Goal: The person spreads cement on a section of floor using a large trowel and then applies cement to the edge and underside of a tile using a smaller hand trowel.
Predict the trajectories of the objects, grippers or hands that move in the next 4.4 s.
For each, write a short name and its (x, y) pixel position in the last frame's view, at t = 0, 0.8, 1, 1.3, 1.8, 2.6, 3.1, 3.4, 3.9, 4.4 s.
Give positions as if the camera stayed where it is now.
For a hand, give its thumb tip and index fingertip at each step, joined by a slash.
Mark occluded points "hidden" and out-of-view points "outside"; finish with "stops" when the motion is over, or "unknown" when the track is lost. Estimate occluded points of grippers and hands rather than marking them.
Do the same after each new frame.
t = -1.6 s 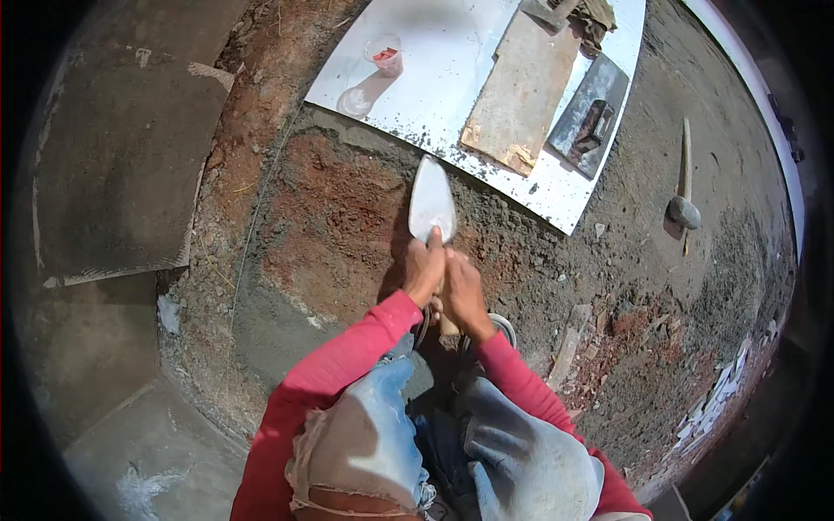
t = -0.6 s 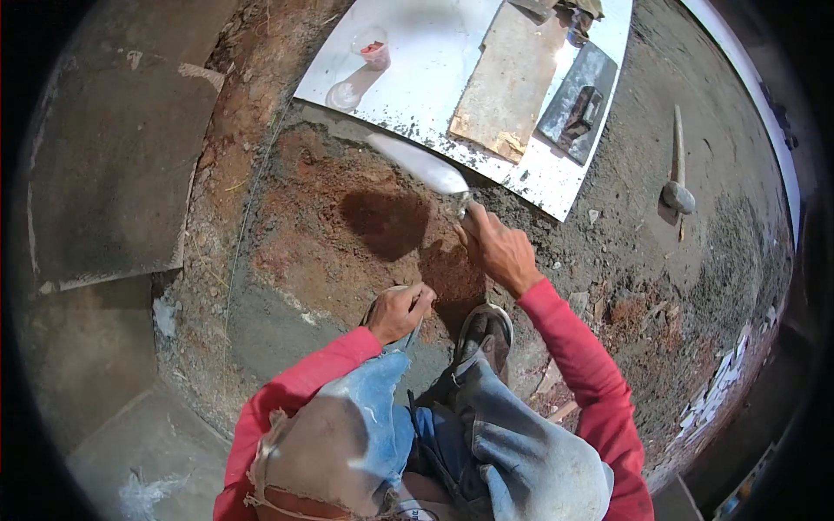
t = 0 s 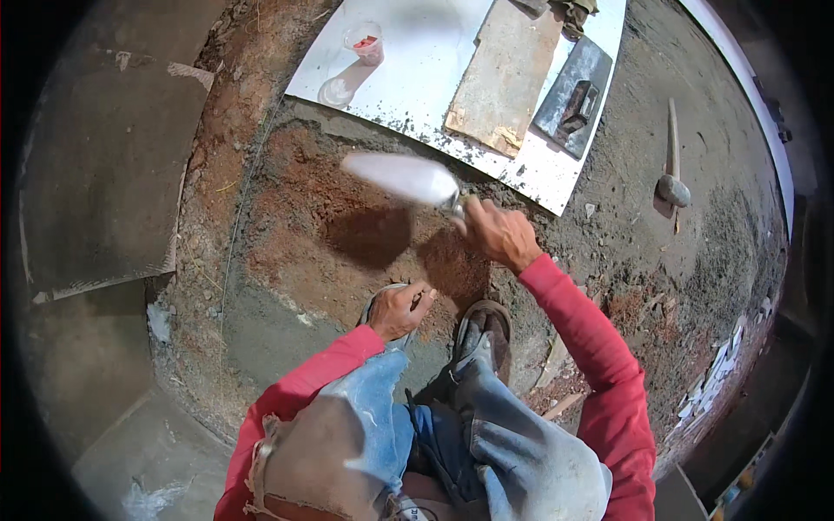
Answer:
steel trowel with wooden handle: (420, 182) (429, 163) (429, 165) (425, 161) (424, 165) (452, 179) (456, 178) (464, 185) (470, 196) (435, 233)
left hand: (432, 294)/(424, 297) (433, 292)/(426, 295) (434, 293)/(426, 296) (434, 292)/(426, 296) (432, 292)/(425, 296) (431, 291)/(423, 295) (432, 290)/(422, 295) (433, 290)/(424, 295) (431, 290)/(423, 295) (441, 280)/(441, 262)
right hand: (457, 216)/(478, 206) (451, 209)/(470, 191) (452, 203)/(475, 192) (451, 203)/(470, 191) (455, 208)/(472, 187) (476, 221)/(496, 210) (480, 220)/(501, 214) (492, 229)/(513, 222) (498, 236)/(518, 230) (469, 274)/(476, 262)

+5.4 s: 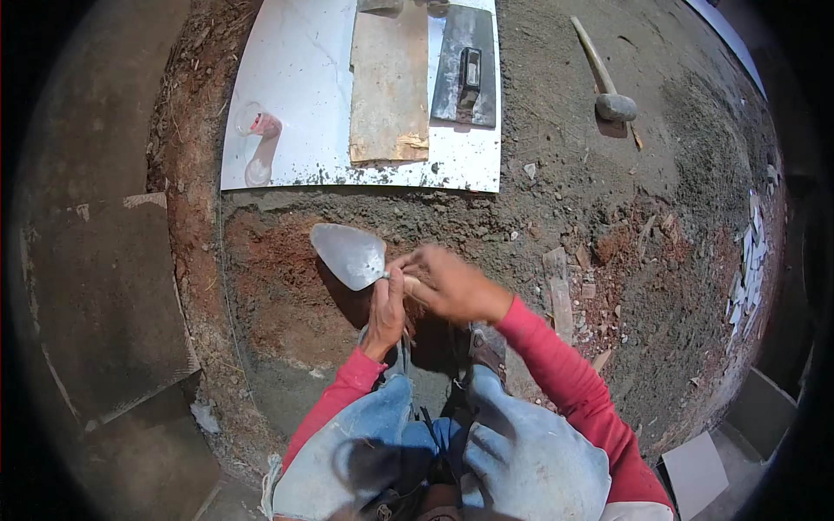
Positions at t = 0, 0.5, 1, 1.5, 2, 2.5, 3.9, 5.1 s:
steel trowel with wooden handle: (362, 262) (450, 223) (460, 221) (473, 220) (484, 214) (483, 212) (480, 212) (459, 217)
left hand: (398, 270)/(408, 255) (444, 297)/(441, 278) (437, 304)/(438, 287) (438, 303)/(437, 289) (439, 306)/(438, 290) stops
right hand: (418, 275)/(425, 256) (487, 248)/(496, 235) (500, 240)/(505, 226) (510, 241)/(518, 227) (517, 242)/(527, 229) (513, 247)/(523, 233) (510, 244)/(521, 229) (495, 241)/(505, 226)

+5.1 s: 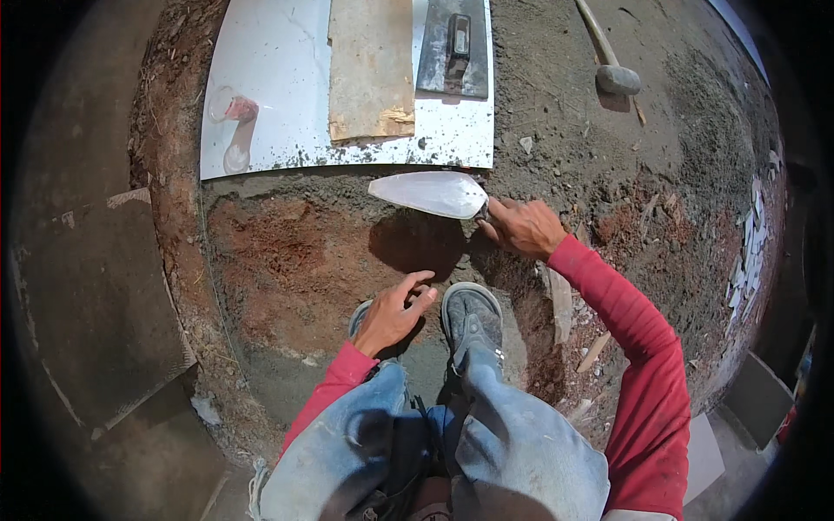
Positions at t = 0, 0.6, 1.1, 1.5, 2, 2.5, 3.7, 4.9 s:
steel trowel with wooden handle: (447, 195) (435, 190) (441, 195) (479, 197) (465, 188) (469, 186) (468, 194) (480, 185)
right hand: (486, 219)/(496, 203) (472, 220)/(487, 205) (482, 223)/(494, 211) (512, 228)/(525, 215) (495, 215)/(510, 203) (502, 214)/(515, 203) (500, 216)/(513, 206) (507, 222)/(523, 220)

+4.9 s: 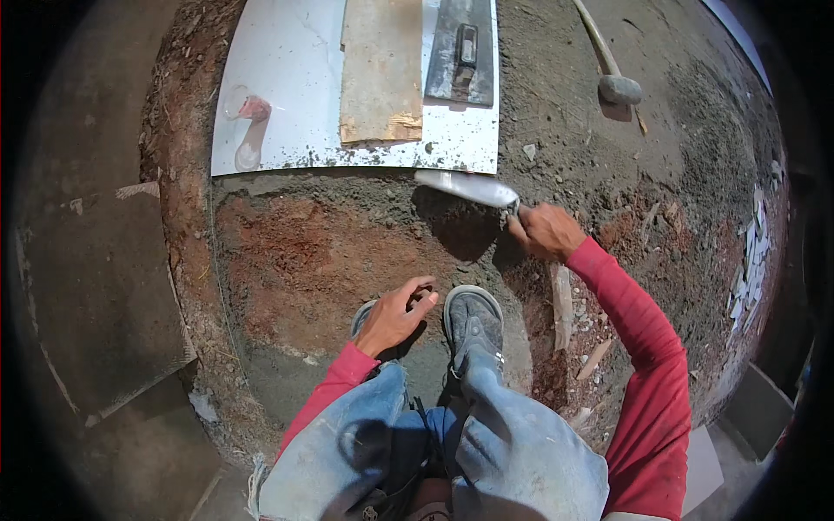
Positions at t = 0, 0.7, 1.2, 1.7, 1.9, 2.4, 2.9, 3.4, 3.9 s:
steel trowel with wooden handle: (483, 191) (517, 181) (507, 191) (466, 198) (462, 201) (309, 200) (294, 198) (312, 188) (348, 181)
left hand: (435, 298)/(431, 281) (420, 223)/(402, 184) (414, 202)/(392, 150) (276, 175)/(239, 169) (300, 189)/(261, 178) (397, 304)/(389, 288) (395, 313)/(392, 307) stops
right hand: (509, 227)/(524, 226) (508, 219)/(507, 249) (495, 230)/(492, 259) (465, 244)/(468, 271) (460, 254)/(475, 265) (350, 220)/(360, 206) (328, 214)/(347, 202) (343, 211)/(361, 201) (373, 210)/(392, 202)

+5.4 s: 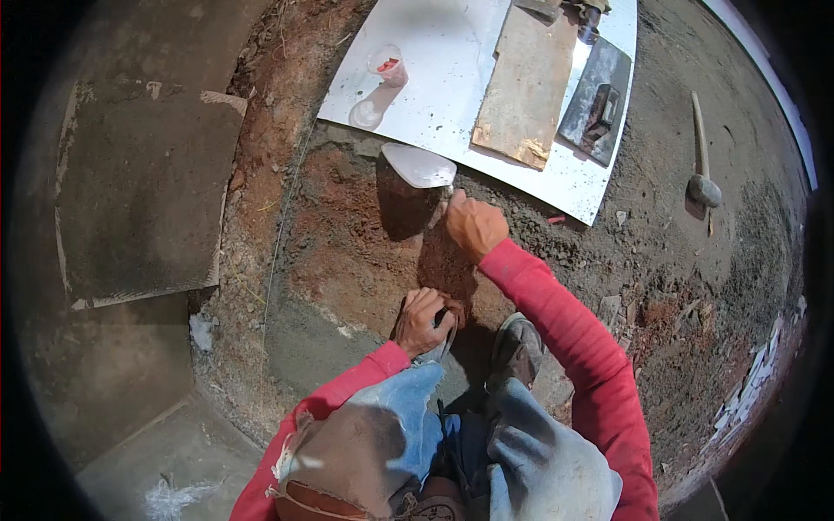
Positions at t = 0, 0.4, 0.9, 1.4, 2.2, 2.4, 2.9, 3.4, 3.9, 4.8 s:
steel trowel with wooden handle: (427, 169) (566, 233) (363, 128) (562, 228) (431, 274) stops
left hand: (453, 312)/(446, 310) (458, 311)/(455, 307) (466, 312)/(463, 307) (459, 310)/(457, 305) (444, 293)/(447, 303) stops
right hand: (446, 205)/(464, 211) (568, 273)/(585, 272) (383, 166)/(396, 166) (566, 273)/(578, 273) (561, 230)/(559, 219) (561, 229)/(559, 220) (593, 253)/(592, 246) (589, 256)/(587, 244) (582, 248)/(580, 241) (459, 153)/(485, 123)

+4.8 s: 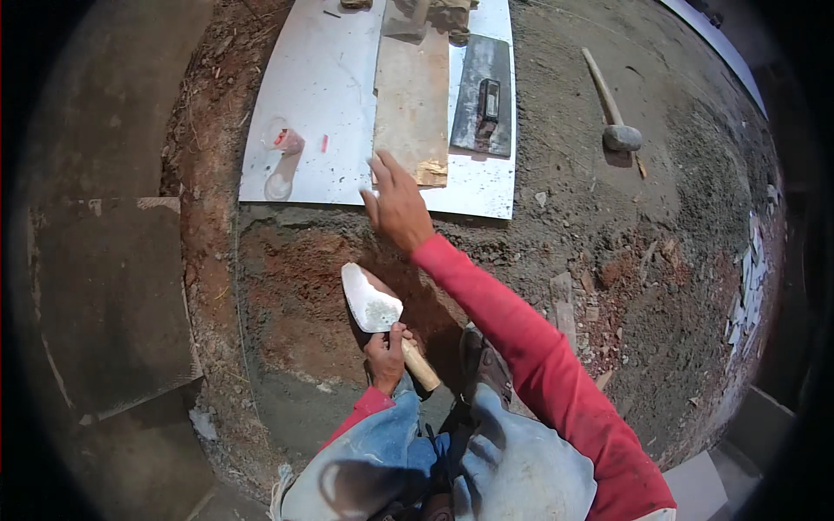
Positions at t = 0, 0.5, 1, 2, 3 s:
steel trowel with wooden handle: (378, 311) (370, 310) (434, 241) (322, 205) (440, 252)
left hand: (395, 324)/(403, 330) (388, 327)/(398, 323) (422, 327)/(424, 310) (416, 339)/(415, 337) (412, 337)/(414, 337)
right hand: (363, 197)/(378, 160) (471, 292)/(486, 265) (464, 280)/(475, 271) (359, 225)/(369, 214) (460, 284)/(476, 283)

